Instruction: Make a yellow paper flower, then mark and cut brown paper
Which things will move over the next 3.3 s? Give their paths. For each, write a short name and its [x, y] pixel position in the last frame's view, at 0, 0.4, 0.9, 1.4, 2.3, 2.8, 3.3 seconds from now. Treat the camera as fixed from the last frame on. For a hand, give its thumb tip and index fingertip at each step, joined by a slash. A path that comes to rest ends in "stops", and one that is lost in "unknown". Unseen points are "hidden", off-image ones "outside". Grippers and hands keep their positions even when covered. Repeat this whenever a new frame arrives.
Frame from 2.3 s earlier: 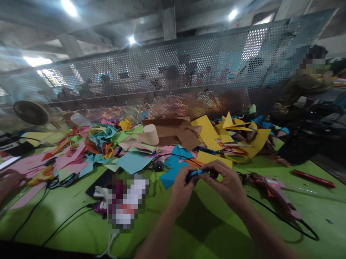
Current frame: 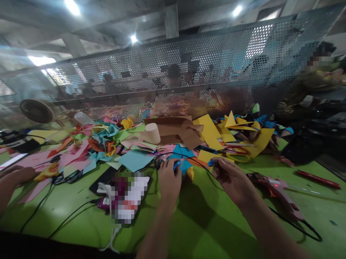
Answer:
tiny blue paper ball: [211, 163] [196, 165] hidden hidden hidden hidden hidden
left hand: [178, 168]/[181, 162] [193, 169]/[191, 159] [190, 168]/[193, 167] [189, 167]/[189, 166] [188, 165]/[185, 168] [182, 161]/[182, 171] [205, 176]/[199, 161]
right hand: [218, 160]/[213, 160] [210, 166]/[200, 163] [203, 172]/[194, 168] [202, 174]/[195, 166] [201, 178]/[195, 165] [200, 177]/[195, 166] [205, 169]/[201, 154]

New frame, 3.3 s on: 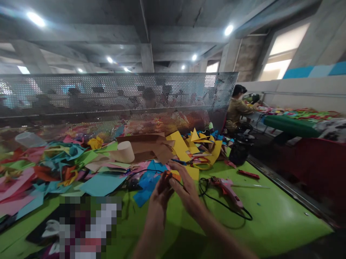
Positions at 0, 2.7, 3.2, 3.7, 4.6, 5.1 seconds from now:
left hand: [172, 186]/[168, 174] [159, 195]/[161, 175] [153, 197]/[164, 176] [154, 195]/[158, 179] [153, 191]/[163, 177] [156, 189]/[166, 188]
right hand: [170, 179]/[167, 166] [149, 225]/[144, 190] [141, 233]/[136, 194] [145, 211]/[141, 182] [148, 193]/[145, 173] [156, 178]/[153, 163]

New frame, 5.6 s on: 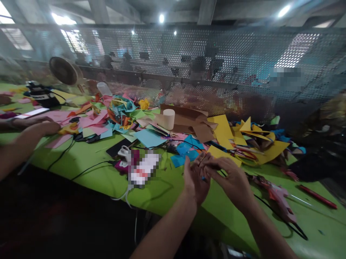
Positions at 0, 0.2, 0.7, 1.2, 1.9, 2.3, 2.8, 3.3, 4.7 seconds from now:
tiny blue paper ball: [204, 179] [202, 176] [226, 150] [224, 154] [226, 158] [225, 158] [224, 159] [223, 159] [224, 164]
yellow paper flower: [199, 161] [199, 161] [199, 160] [202, 160] [209, 170] [210, 170] [210, 170] [210, 170] [210, 173]
left hand: [189, 155]/[204, 153] [189, 154]/[204, 151] [201, 163]/[194, 153] [200, 170]/[199, 161] [215, 182]/[212, 169] [209, 168]/[211, 169] [210, 168]/[208, 165] [209, 168]/[208, 165] [207, 164]/[217, 176]
right hand: [206, 166]/[203, 163] [203, 177]/[201, 175] [225, 155]/[225, 151] [225, 158]/[225, 155] [229, 159]/[227, 155] [228, 159]/[226, 156] [225, 160]/[224, 157] [224, 160]/[222, 157] [225, 166]/[223, 163]

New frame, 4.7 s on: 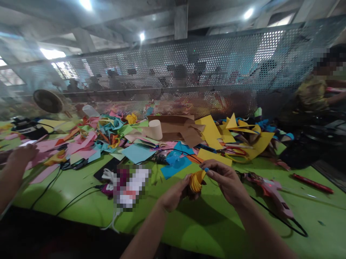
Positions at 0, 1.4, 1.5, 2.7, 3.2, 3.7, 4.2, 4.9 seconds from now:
yellow paper flower: [196, 181] [196, 180] [196, 180] [194, 183] [195, 178] [192, 171] [193, 172] [192, 168]
left hand: [189, 173]/[205, 183] [187, 172]/[205, 184] [188, 173]/[205, 186] [187, 172]/[203, 190] [189, 173]/[202, 177] [186, 169]/[197, 173] [189, 171]/[196, 171] [190, 171]/[189, 166]
right hand: [207, 172]/[206, 169] [205, 170]/[204, 165] [205, 170]/[204, 166] [206, 175]/[205, 172] [204, 171]/[203, 166] [201, 172]/[199, 171] [197, 174]/[197, 176] [196, 176]/[196, 176]

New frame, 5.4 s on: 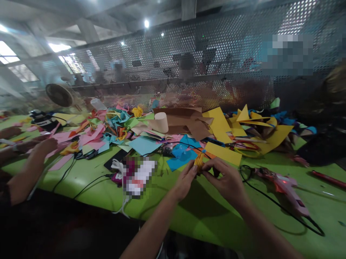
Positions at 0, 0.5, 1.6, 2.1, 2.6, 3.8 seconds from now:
left hand: [198, 164]/[199, 160] [193, 160]/[198, 160] [200, 166]/[205, 164] [204, 168]/[204, 164] [196, 165]/[199, 164] [195, 163]/[200, 167]
right hand: [204, 170]/[204, 171] [217, 168]/[214, 165] [208, 179]/[205, 173] [204, 185]/[202, 176] [213, 178]/[211, 173] [207, 180]/[208, 175]

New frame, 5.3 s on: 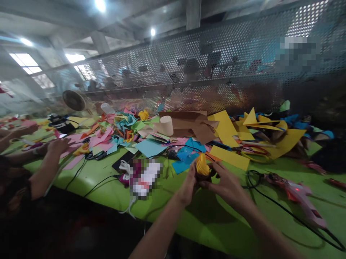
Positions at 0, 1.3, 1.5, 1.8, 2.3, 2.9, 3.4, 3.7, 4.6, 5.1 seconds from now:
crumpled blue paper scrap: [183, 154] [190, 158] [201, 166] [208, 169] [206, 173] [203, 173] [201, 175] [201, 178] [202, 175] [199, 175]
left hand: [192, 163]/[204, 158] [191, 161]/[192, 152] [198, 168]/[199, 161] [201, 172]/[202, 163] [203, 174]/[203, 170] [200, 173]/[203, 173] [200, 172]/[201, 173] [197, 177]/[200, 175] [202, 178]/[206, 175] [201, 174]/[202, 172]
right hand: [202, 179]/[204, 171] [211, 168]/[212, 162] [211, 170]/[210, 159] [208, 172]/[209, 166] [208, 174]/[209, 177] [206, 175]/[205, 169] [206, 175]/[204, 173] [210, 176]/[204, 174] [209, 175]/[206, 173] [209, 172]/[206, 171]

